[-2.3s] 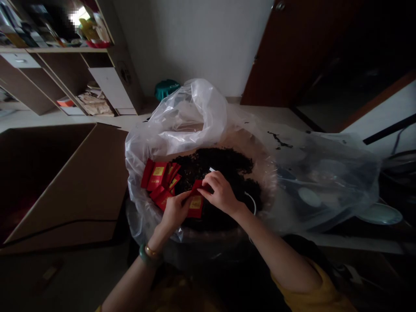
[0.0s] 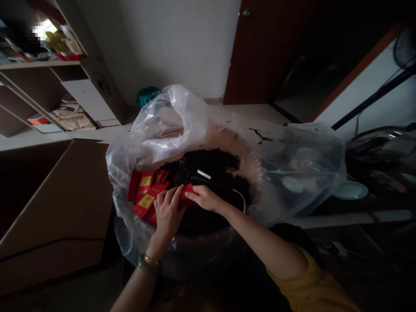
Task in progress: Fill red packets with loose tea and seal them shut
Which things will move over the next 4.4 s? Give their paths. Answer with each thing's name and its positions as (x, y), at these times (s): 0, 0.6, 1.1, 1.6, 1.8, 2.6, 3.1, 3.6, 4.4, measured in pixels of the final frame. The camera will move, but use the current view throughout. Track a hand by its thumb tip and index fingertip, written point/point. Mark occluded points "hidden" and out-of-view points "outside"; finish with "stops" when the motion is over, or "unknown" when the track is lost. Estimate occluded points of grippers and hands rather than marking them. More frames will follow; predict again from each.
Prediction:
red tea packet with yellow label: (185, 194) (191, 201) (193, 198) (184, 189) (185, 187) (186, 187) (187, 188) (187, 186) (183, 189)
black handheld heat sealer with white cord: (209, 178) (209, 178) (209, 178) (210, 177) (223, 170) stops
left hand: (185, 201)/(182, 185) (195, 203)/(192, 190) (190, 203)/(191, 189) (188, 193)/(180, 183) (190, 191)/(182, 181) (188, 192)/(180, 182) (190, 193)/(182, 182) (191, 192)/(183, 181) (188, 191)/(179, 182)
right hand: (182, 194)/(184, 199) (187, 193)/(182, 201) (189, 188)/(183, 204) (211, 186)/(209, 169) (222, 179)/(223, 169) (201, 187)/(190, 177) (201, 178)/(197, 173) (194, 180)/(183, 172) (203, 188)/(194, 168)

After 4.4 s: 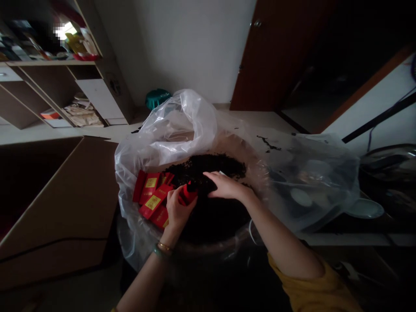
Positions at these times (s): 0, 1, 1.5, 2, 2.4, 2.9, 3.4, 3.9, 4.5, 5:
red tea packet with yellow label: (188, 193) (187, 194) (185, 197) (186, 198) (191, 192) (191, 198) (196, 196) (200, 199) (197, 197) (193, 195)
black handheld heat sealer with white cord: (229, 179) (229, 179) (229, 179) (229, 179) (229, 179) (229, 179) (229, 179) (229, 179) (228, 180) (221, 171)
right hand: (208, 194)/(200, 173) (194, 194)/(190, 188) (196, 196)/(188, 182) (193, 192)/(190, 193) (196, 185)/(193, 187) (193, 195)/(195, 194) (198, 192)/(197, 190) (196, 194)/(199, 195) (226, 186)/(227, 179) (219, 179)/(216, 166)

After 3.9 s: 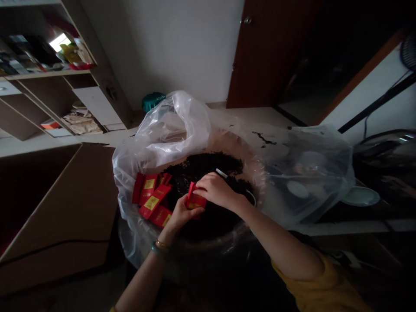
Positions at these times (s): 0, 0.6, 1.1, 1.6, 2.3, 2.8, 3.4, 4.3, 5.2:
red tea packet with yellow label: (196, 197) (193, 195) (188, 194) (188, 198) (189, 196) (189, 200) (191, 204) (187, 206) (185, 210)
black handheld heat sealer with white cord: (226, 177) (225, 177) (216, 168) (198, 185) (198, 188) (198, 186) (197, 186) (198, 182) (209, 181)
left hand: (205, 209)/(199, 198) (204, 207)/(201, 199) (199, 202)/(197, 198) (199, 204)/(198, 198) (201, 206)/(199, 200) (201, 206)/(199, 200) (198, 202)/(197, 195) (192, 192)/(190, 188) (176, 187)/(185, 191)
right hand: (193, 192)/(195, 193) (224, 183)/(224, 177) (215, 176)/(212, 164) (200, 190)/(195, 182) (200, 195)/(197, 184) (199, 191)/(197, 184) (199, 190)/(197, 185) (199, 187)/(198, 183) (192, 195)/(195, 197)

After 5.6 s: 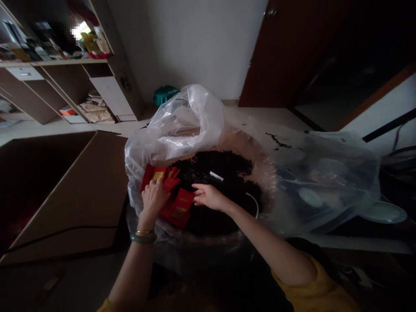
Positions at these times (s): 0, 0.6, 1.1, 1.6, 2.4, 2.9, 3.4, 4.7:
red tea packet with yellow label: (166, 185) (200, 184) (199, 191) (198, 182) (205, 176) (203, 189) (198, 192) (187, 189)
left hand: (168, 191)/(163, 177) (207, 193)/(196, 174) (201, 191)/(201, 187) (187, 181)/(189, 180) (188, 185)/(183, 175) (201, 196)/(201, 181) (198, 195)/(197, 182) (191, 191)/(184, 179)
right hand: (192, 199)/(188, 186) (208, 176)/(200, 167) (205, 182)/(204, 186) (202, 187)/(200, 185) (213, 174)/(208, 179) (198, 192)/(195, 197) (213, 171)/(202, 187) (206, 198)/(196, 190)

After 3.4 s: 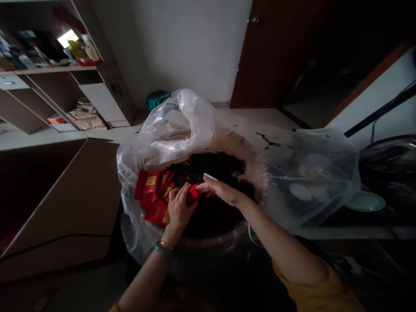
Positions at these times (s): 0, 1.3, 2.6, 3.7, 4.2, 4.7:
red tea packet with yellow label: (192, 194) (182, 192) (186, 193) (187, 190) (187, 191) (186, 194)
left hand: (193, 198)/(191, 184) (186, 194)/(178, 182) (189, 193)/(184, 182) stops
right hand: (205, 173)/(196, 189) (201, 200)/(191, 192) (209, 170)/(204, 169) (194, 173)/(188, 168) (193, 185)/(184, 182) (194, 192)/(192, 186)

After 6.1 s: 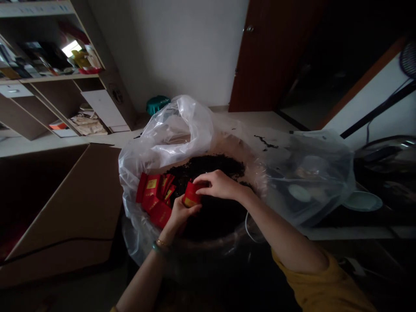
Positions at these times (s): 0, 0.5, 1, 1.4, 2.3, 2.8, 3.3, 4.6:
red tea packet with yellow label: (192, 196) (198, 199) (197, 200) (196, 199) (198, 208) (194, 209) (193, 209) (195, 214)
black handheld heat sealer with white cord: (215, 179) (215, 179) (215, 179) (215, 179) (215, 179) (216, 180) (214, 172) (200, 193)
left hand: (203, 206)/(197, 201) (203, 215)/(200, 202) (204, 208)/(196, 196) (205, 210)/(200, 201) (203, 199)/(202, 195) (204, 200)/(202, 196) (204, 201)/(203, 197) (206, 202)/(204, 202)
right hand: (197, 193)/(193, 187) (205, 203)/(199, 195) (202, 208)/(199, 204) (198, 201)/(202, 200) (197, 192)/(197, 193) (215, 187)/(215, 179) (213, 180)/(211, 171) (202, 198)/(197, 194)

